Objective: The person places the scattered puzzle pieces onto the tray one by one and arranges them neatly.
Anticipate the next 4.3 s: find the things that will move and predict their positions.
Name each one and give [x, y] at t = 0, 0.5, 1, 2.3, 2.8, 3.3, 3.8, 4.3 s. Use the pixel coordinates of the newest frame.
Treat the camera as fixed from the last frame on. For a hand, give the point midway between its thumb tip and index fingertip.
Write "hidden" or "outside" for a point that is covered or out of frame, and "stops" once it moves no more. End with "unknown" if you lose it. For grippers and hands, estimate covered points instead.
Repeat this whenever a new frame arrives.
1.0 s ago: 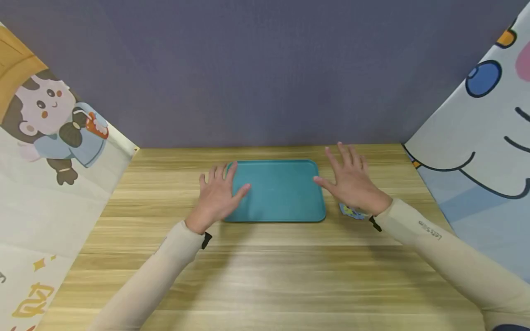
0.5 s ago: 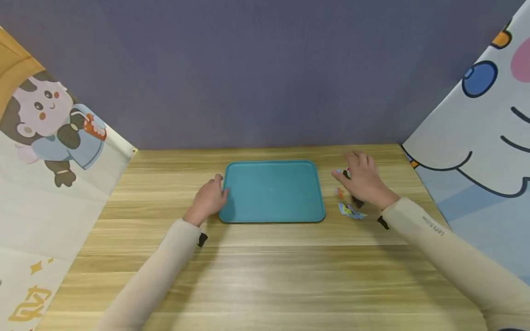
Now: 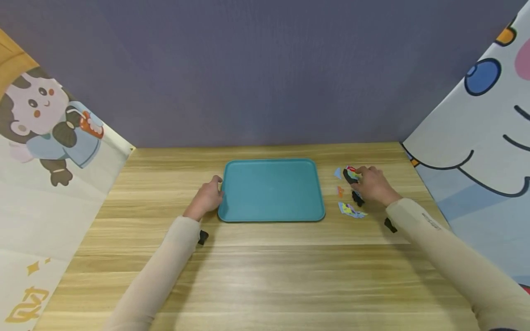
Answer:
curved blue and yellow puzzle piece: [349, 177] [345, 175] [341, 175] [328, 174] [299, 170] [273, 172] [251, 175] [240, 174]
right hand: [359, 178] [354, 179] [353, 182] [336, 180] [305, 175] [280, 178] [256, 179] [244, 177]

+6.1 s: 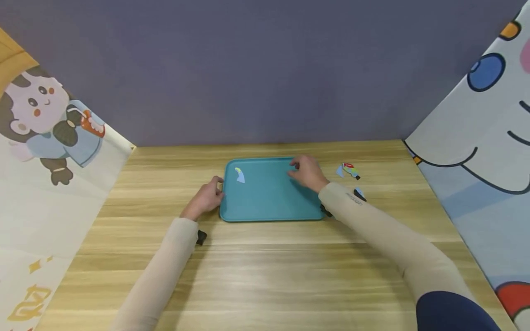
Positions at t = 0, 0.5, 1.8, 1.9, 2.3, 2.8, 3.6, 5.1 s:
red and yellow puzzle piece: [350, 168] [350, 168] [350, 167] [351, 167] [348, 163] [321, 160] [328, 159] [274, 175]
right hand: [291, 169] [311, 167] [358, 173] [358, 173] [356, 170] [329, 166] [335, 165] [279, 180]

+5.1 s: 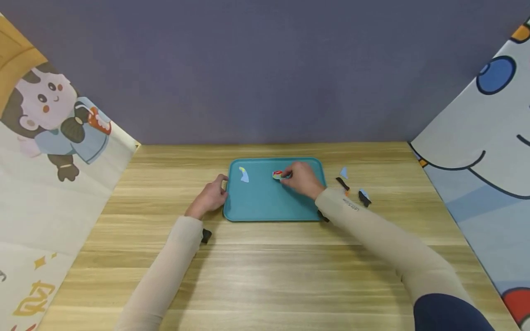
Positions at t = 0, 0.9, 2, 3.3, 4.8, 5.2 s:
red and yellow puzzle piece: [278, 175] [266, 162] [265, 173] stops
triangular light blue puzzle piece: [344, 173] [344, 173] [344, 173] hidden [333, 164] [314, 164]
right hand: [283, 180] [270, 167] [309, 164] [346, 170] [333, 164] [314, 166]

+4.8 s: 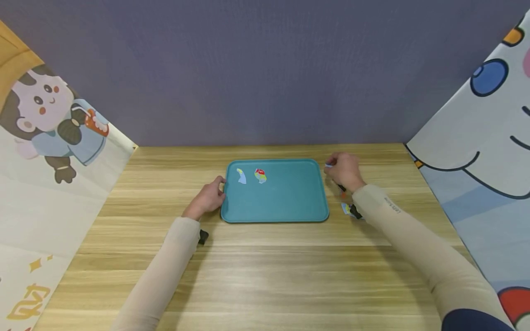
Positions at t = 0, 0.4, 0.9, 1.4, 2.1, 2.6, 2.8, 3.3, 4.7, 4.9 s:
triangular light blue puzzle piece: [329, 165] [310, 166] [286, 169] [278, 172] [280, 174] stops
long light blue puzzle piece with black back: [341, 187] [341, 187] [341, 187] [341, 187] [341, 187] [341, 187] [341, 187] [341, 187] [346, 177] [345, 177]
right hand: [329, 166] [310, 167] [287, 172] [279, 174] [283, 174] [303, 169] [315, 170] [340, 180] [352, 182] [352, 183]

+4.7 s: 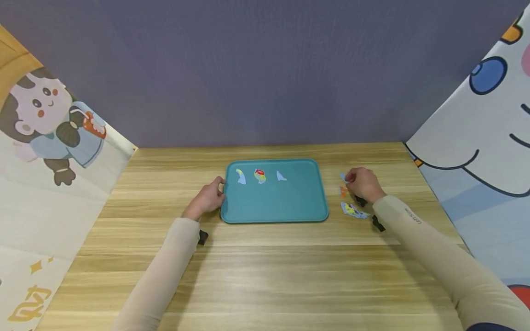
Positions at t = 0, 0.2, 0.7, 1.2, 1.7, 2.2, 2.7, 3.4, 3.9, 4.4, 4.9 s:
long light blue puzzle piece with black back: [344, 177] [344, 177] [331, 170] [305, 168] [294, 172] [293, 173] [296, 183] stops
small orange puzzle piece: [344, 192] [344, 192] [344, 192] hidden hidden hidden hidden [344, 190] [343, 189] [338, 184] [310, 183]
right hand: [351, 182] [351, 183] [337, 176] [312, 174] [299, 174] [300, 176] [321, 177] [344, 191] [345, 190] [340, 187] [311, 184]

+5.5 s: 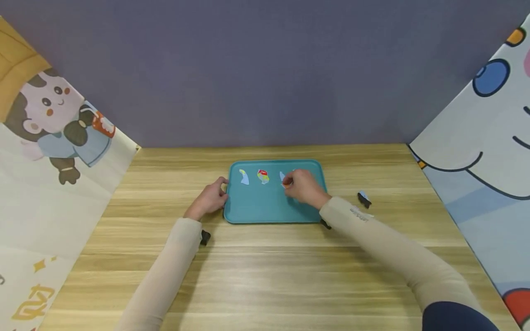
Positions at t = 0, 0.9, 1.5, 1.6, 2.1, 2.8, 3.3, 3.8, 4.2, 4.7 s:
small orange puzzle piece: [285, 186] [254, 195] [242, 209] stops
left hand: [229, 190] [235, 190] [228, 199] stops
right hand: [286, 188] [256, 198] [244, 212] [243, 214] [261, 203] [311, 194] [330, 196] [347, 209] [358, 216] [366, 219]

